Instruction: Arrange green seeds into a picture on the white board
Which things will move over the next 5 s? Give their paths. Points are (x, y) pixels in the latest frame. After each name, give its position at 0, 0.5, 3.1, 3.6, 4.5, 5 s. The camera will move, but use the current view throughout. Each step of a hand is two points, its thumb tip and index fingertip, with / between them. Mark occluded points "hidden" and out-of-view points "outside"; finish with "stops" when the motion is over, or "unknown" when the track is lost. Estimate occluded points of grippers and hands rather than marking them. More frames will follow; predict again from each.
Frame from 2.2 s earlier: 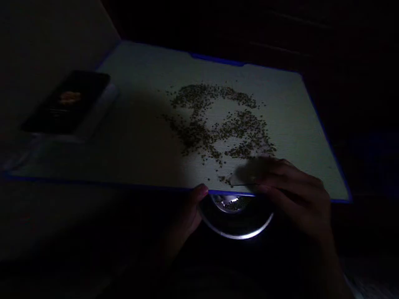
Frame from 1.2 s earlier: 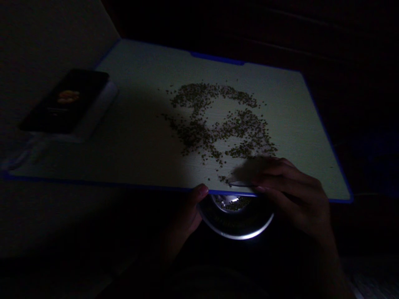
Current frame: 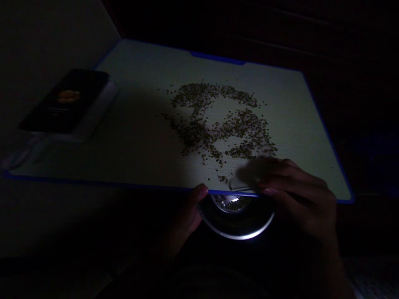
metal tweezers: (247, 189) (247, 192) (245, 174) (247, 175) (246, 185) (246, 191)
right hand: (264, 191)/(258, 189) (269, 191)/(257, 195) (260, 182)/(256, 179) (260, 183)/(256, 179) (261, 190)/(255, 187) (261, 194)/(256, 191)

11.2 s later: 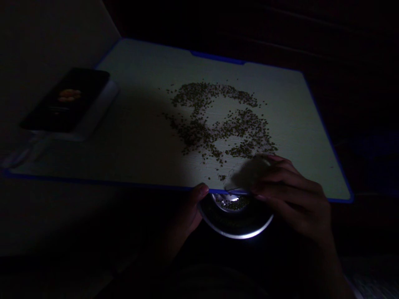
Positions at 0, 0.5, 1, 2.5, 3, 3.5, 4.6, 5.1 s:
metal tweezers: (243, 193) (241, 192) (235, 186) (240, 169) (243, 173) (242, 172) (240, 188) (240, 191)
left hand: (200, 187)/(208, 183) (200, 187)/(212, 181) (200, 190)/(207, 178) (202, 186)/(201, 172) (201, 188)/(202, 172) (202, 188)/(204, 175) unknown
right hand: (259, 196)/(254, 199) (254, 197)/(248, 195) (251, 194)/(243, 191) (255, 177)/(245, 172) (252, 180)/(249, 178) (253, 178)/(248, 176) (253, 190)/(247, 188) (252, 189)/(247, 188)

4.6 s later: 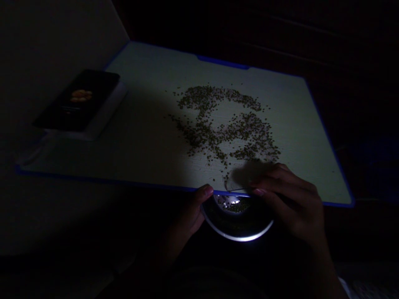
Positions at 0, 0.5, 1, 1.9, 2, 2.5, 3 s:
metal tweezers: (244, 190) (244, 193) (239, 181) (245, 173) (245, 173) (247, 176) (244, 179)
round steel bowl: hidden (236, 217) (233, 214) (229, 209) stops
right hand: (256, 192)/(251, 190) (256, 191)/(251, 190) (249, 188)/(243, 183) (255, 181)/(249, 177) (254, 182)/(248, 179) (257, 184)/(252, 181) (253, 188)/(249, 184)

